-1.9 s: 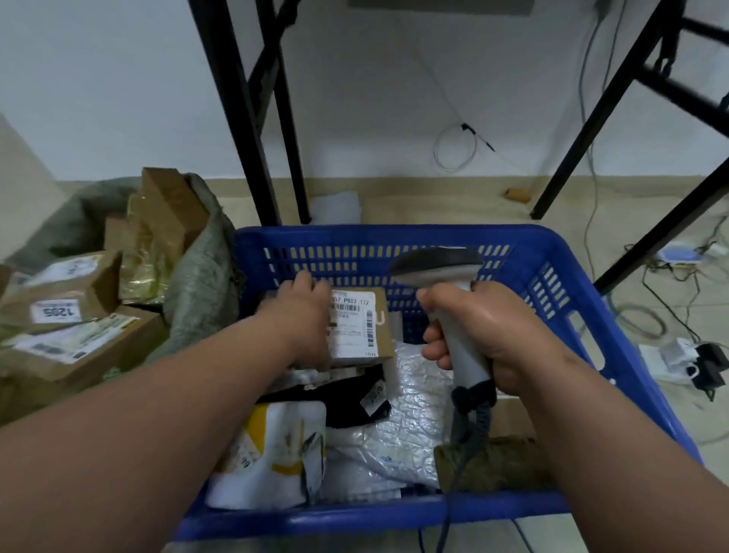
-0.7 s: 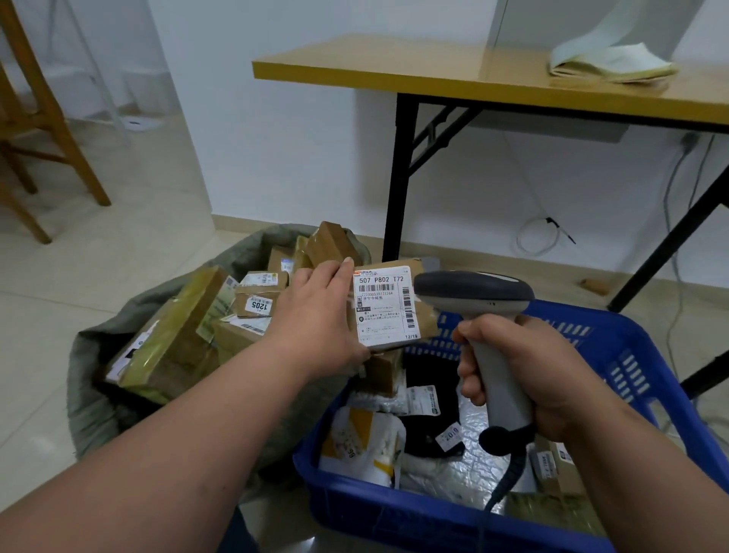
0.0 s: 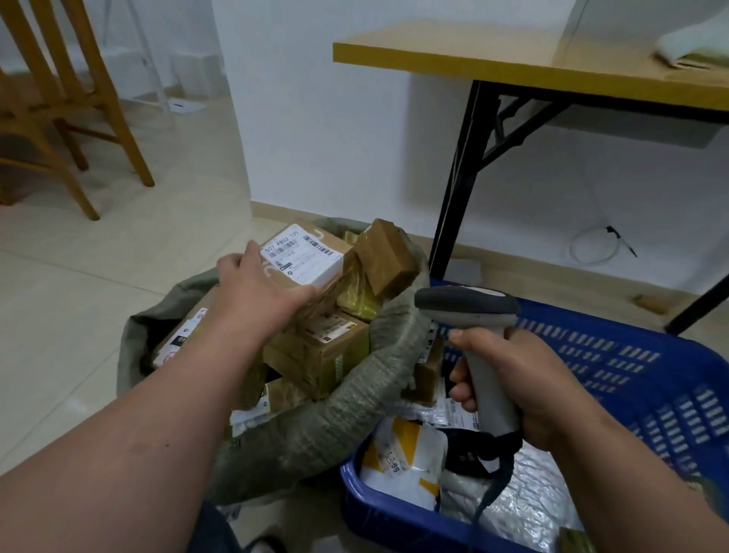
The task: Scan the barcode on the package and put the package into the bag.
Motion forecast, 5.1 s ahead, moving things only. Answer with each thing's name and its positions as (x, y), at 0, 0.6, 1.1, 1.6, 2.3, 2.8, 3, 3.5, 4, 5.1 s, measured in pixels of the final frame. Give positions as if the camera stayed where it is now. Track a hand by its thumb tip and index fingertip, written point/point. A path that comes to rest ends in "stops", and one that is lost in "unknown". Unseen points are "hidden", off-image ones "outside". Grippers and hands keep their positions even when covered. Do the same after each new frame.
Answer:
gray handheld barcode scanner: (478, 348) (476, 348) (559, 383) (560, 388) (538, 367) (584, 369) (636, 374) (650, 365) (561, 371) (502, 351)
printed cardboard box with white 507 label: (305, 265) (361, 279) (348, 273) stops
chunky cardboard box with 010 label: (427, 367) (427, 367) (427, 367) (427, 367) (434, 359) (497, 368) (551, 351) (534, 285) (447, 320) (316, 313)
left hand: (318, 286)/(252, 241) (334, 298)/(322, 270) (426, 324)/(424, 299) (488, 401)/(467, 371) (441, 373)/(412, 351) (493, 396)/(455, 345) (536, 382)/(497, 316) (503, 348)/(445, 225) (412, 369)/(411, 246) (314, 326)/(277, 216)
right hand: (448, 337)/(448, 346) (445, 335)/(446, 347) (524, 364)/(526, 377) (534, 367)/(532, 380) (519, 351)/(519, 363) (561, 348)/(560, 361) (604, 351)/(602, 366) (606, 360)/(606, 379) (539, 396)/(543, 382) (471, 367)/(479, 357)

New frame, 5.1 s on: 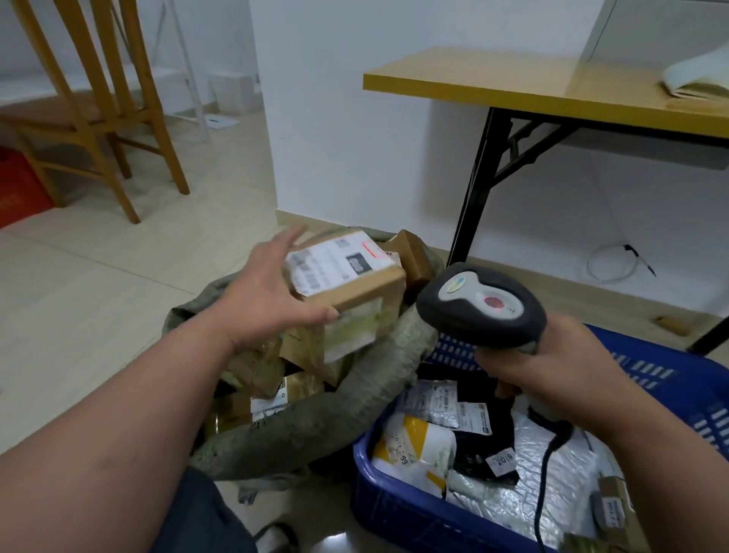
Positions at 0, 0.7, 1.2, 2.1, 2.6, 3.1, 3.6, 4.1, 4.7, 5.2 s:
gray handheld barcode scanner: (501, 340) (445, 328) (426, 301) (411, 263) (399, 150) (441, 216) (450, 285) (476, 300) (676, 383) outside
chunky cardboard box with 010 label: (345, 291) (239, 247) (266, 265) (239, 237) (239, 237) (239, 237) hidden hidden hidden hidden
green woven sack: (302, 371) (302, 371) (302, 371) (304, 352) (270, 297) (280, 339) (299, 366) (305, 369) (296, 321) (352, 317)
left hand: (338, 315)/(310, 219) (258, 255)/(202, 227) (285, 277)/(258, 284) (169, 293)/(170, 294) (102, 91)/(93, 52) (123, 186)/(122, 154) (156, 276)/(160, 242) (192, 263)/(163, 227) (432, 296)/(413, 252) (594, 453)/(563, 405)
right hand: (474, 353)/(481, 345) (423, 335)/(429, 338) (406, 306)/(411, 309) (395, 256)/(406, 260) (379, 142)/(387, 144) (423, 214)/(432, 222) (436, 280)/(444, 295) (456, 293)/(465, 312) (641, 362)/(643, 375) outside

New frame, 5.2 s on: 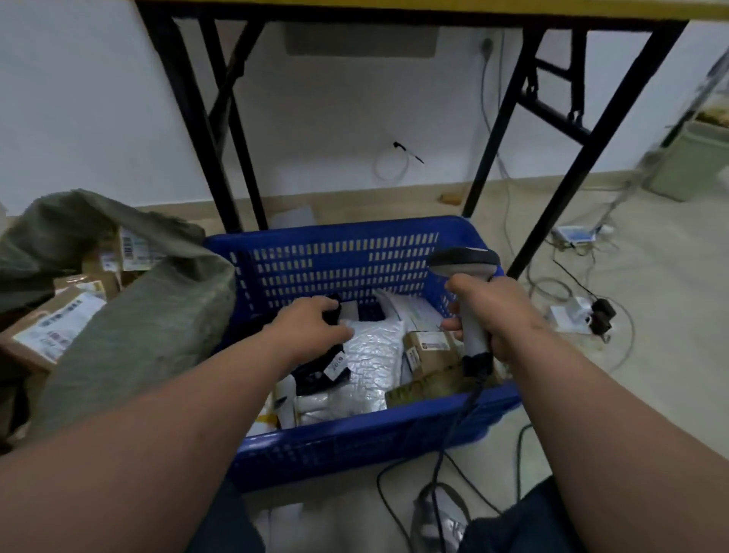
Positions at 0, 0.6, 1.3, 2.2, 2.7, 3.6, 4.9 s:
gray handheld barcode scanner: (469, 296) (517, 332) (506, 316) (408, 248) (315, 312) (279, 311) (191, 316)
flat taped cardboard box with 010 label: (431, 388) (431, 388) (423, 349) (305, 258) (245, 299) (234, 309) (2, 328)
left hand: (353, 328)/(333, 300) (397, 360)/(384, 368) (366, 329)/(370, 340) (226, 293)/(231, 257) (148, 260)/(144, 254) (122, 269)/(119, 263) outside
right hand: (446, 285)/(452, 291) (492, 322)/(499, 331) (483, 305)/(484, 310) (382, 248)/(386, 244) (301, 331)/(299, 325) (260, 337)/(275, 346) (170, 337)/(186, 345)

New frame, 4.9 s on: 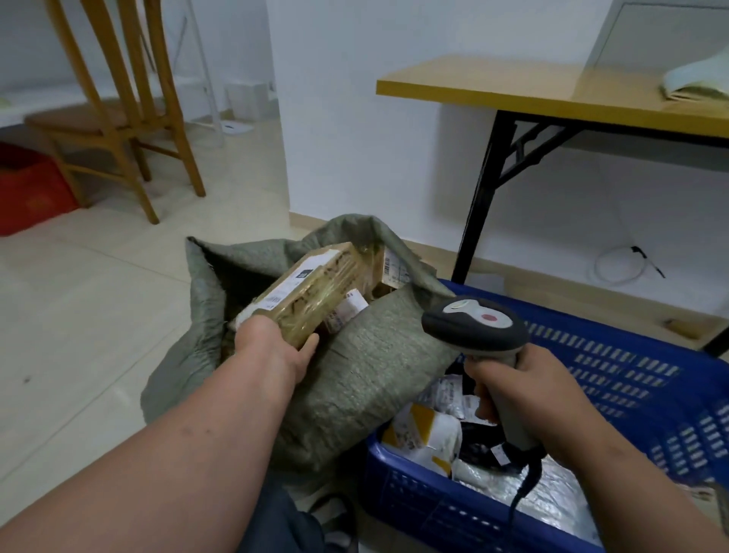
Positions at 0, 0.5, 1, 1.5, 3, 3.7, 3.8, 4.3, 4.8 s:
gray handheld barcode scanner: (490, 359) (465, 359) (595, 387) outside outside outside outside (713, 425) (594, 385)
flat taped cardboard box with 010 label: (305, 294) (271, 304) stops
small cardboard box with red-marked label: (670, 499) (670, 499) (670, 499) (670, 499) (623, 383) (592, 353) (592, 350) (579, 349) (390, 280)
left hand: (260, 322)/(278, 313) (292, 309)/(302, 317) (400, 304)/(403, 304) (576, 411)/(561, 394) (553, 366)/(555, 340) (539, 343)/(542, 320) (537, 342)/(540, 319) (526, 340)/(529, 315) (360, 273)/(333, 261)
right hand: (468, 368)/(474, 379) (442, 367)/(449, 375) (568, 384)/(572, 393) outside outside (709, 439)/outside (705, 441)/outside (681, 431)/(691, 452) (569, 388)/(571, 396)

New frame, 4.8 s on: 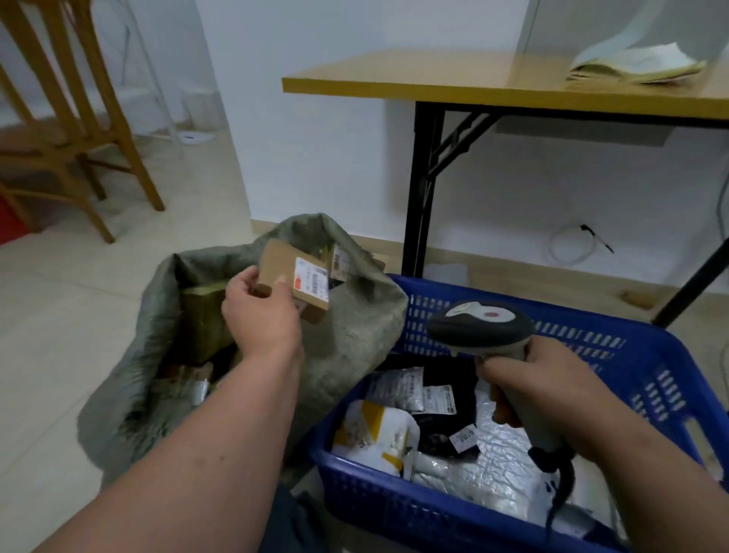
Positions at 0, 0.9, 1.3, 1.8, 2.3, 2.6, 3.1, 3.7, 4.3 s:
gray handheld barcode scanner: (501, 365) (607, 388) (715, 423) outside outside outside outside (630, 395) (596, 372)
small cardboard box with red-marked label: (295, 279) (216, 376) stops
small yellow-taped box with white label: (659, 521) (659, 521) (659, 521) (670, 496) (669, 503) (694, 506) (578, 377) (473, 329) (457, 321)
left hand: (276, 275)/(250, 265) (403, 309)/(380, 289) (563, 405)/(545, 387) (654, 491)/(631, 463) (665, 471)/(658, 482) (669, 454)/(661, 468) (568, 349)/(551, 354) (462, 302)/(446, 302) (441, 295)/(427, 298)
right hand: (478, 370)/(483, 378) (576, 380)/(578, 389) (676, 402)/(681, 417) (720, 440)/(724, 453) (719, 447)/(722, 458) (719, 445)/(719, 455) (697, 404)/(695, 415) (599, 395)/(592, 407) (571, 380)/(558, 386)

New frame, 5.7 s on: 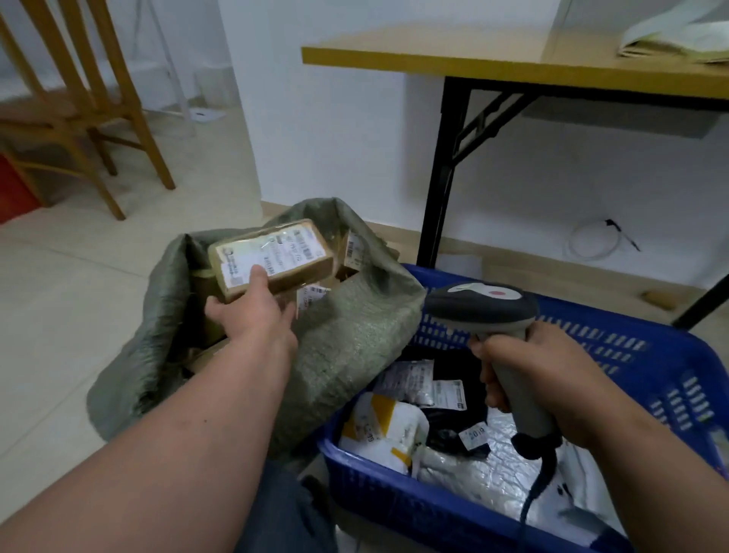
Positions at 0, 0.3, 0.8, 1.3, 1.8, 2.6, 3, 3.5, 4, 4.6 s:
gray handheld barcode scanner: (499, 348) (462, 348) (519, 369) (508, 401) (494, 427) (657, 380) (652, 389) (644, 376) (634, 362) (629, 357)
small yellow-taped box with white label: (271, 259) (259, 306) stops
white foam package with yellow tape: (383, 432) (383, 432) (383, 432) (384, 450) (422, 446) (520, 311) (520, 330) (530, 342) (526, 341) (511, 355)
left hand: (258, 271)/(220, 293) (285, 292)/(298, 305) (417, 345)/(406, 330) (411, 409)/(379, 388) (425, 395)/(428, 402) (517, 323)/(499, 308) (550, 386)/(520, 326) (501, 352)/(494, 280) (481, 338)/(480, 296) (504, 326)/(473, 317)
right hand: (470, 349)/(477, 362) (437, 353)/(444, 365) (492, 362)/(498, 372) (487, 389)/(489, 397) (472, 403)/(472, 419) (623, 356)/(616, 356) (613, 364)/(612, 356) (599, 352)/(597, 347) (588, 349)/(584, 346) (585, 344)/(586, 327)

